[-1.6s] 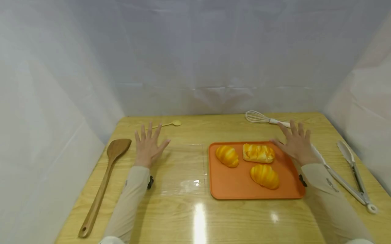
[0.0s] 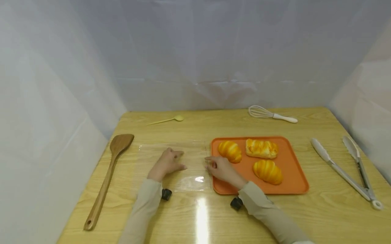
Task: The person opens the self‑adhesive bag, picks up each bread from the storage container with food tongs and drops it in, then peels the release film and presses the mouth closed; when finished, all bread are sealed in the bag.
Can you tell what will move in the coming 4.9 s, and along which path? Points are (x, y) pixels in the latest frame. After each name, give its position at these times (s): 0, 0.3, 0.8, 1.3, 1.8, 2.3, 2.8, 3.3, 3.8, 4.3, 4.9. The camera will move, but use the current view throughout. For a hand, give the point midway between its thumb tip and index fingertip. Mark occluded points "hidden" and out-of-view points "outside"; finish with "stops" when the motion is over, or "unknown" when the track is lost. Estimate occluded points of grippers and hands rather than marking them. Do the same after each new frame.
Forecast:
left hand: (180, 158) (181, 160) (168, 162) (167, 163) (166, 163) (161, 157) (161, 153) (160, 152) (158, 153) (162, 157) (161, 153)
right hand: (200, 161) (200, 163) (200, 165) (200, 165) (200, 165) (200, 165) (200, 165) (200, 164) (200, 165) (201, 162) (251, 150)

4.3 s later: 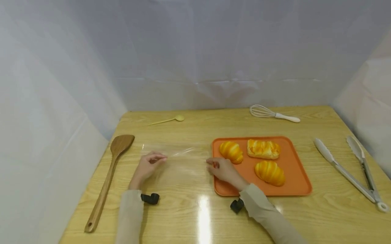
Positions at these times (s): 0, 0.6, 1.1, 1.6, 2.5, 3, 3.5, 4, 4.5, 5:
white-tipped metal tongs: (354, 171) (354, 171) (354, 171) (355, 172) (357, 174) (344, 180) (322, 189) (319, 193) (319, 193) (312, 188)
right hand: (201, 163) (252, 150) (317, 152) (346, 166) (346, 170) (333, 173) (315, 186) (309, 191) (309, 191) (301, 186)

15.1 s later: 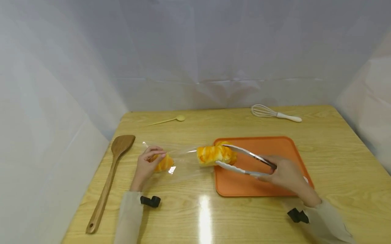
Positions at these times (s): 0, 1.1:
white-tipped metal tongs: (257, 166) (225, 162)
rectangular glazed bread: (214, 155) (188, 155)
right hand: (250, 166) (216, 163)

